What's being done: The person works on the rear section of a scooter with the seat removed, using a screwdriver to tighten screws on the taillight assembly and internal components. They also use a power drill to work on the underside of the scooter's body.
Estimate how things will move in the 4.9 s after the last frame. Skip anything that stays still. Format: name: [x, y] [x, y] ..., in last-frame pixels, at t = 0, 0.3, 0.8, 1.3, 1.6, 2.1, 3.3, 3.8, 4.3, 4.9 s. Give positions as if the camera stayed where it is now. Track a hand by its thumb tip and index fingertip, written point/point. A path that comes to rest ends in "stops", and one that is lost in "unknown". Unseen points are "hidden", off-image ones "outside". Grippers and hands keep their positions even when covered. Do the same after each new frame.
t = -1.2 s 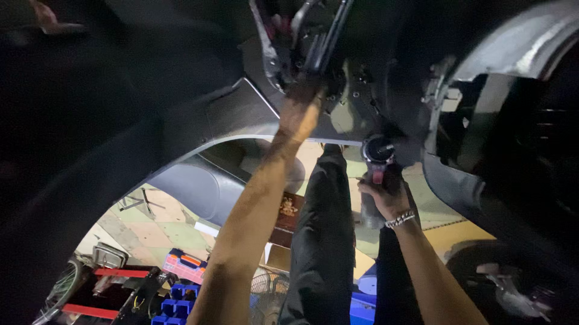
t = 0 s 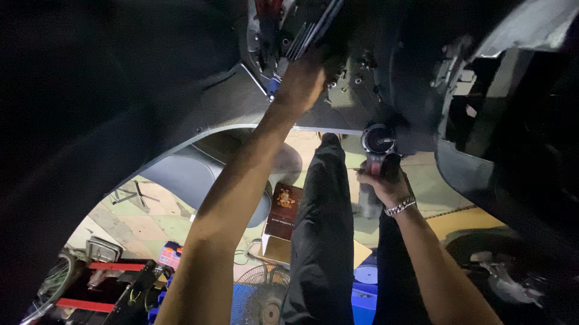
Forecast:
black cordless power drill: [379, 152] [374, 148] [352, 130] [358, 90] [351, 80] [351, 80] [351, 80] [351, 80] [348, 81] [354, 96]
left hand: [319, 69]/[328, 54] [317, 79]/[322, 57] [250, 89]/[255, 92] [312, 1]/outside outside outside [285, 30]/[297, 22] [283, 43]/[291, 42] [292, 27]/[294, 24] [311, 39]/[312, 44]
right hand: [357, 179]/[368, 166] [355, 175]/[362, 169] [347, 153]/[371, 132] [350, 121]/[390, 89] [346, 55]/[373, 35] [357, 27]/[362, 18] [310, 71]/[312, 49] [319, 80]/[325, 63] [331, 92]/[344, 76] [344, 128]/[361, 116]

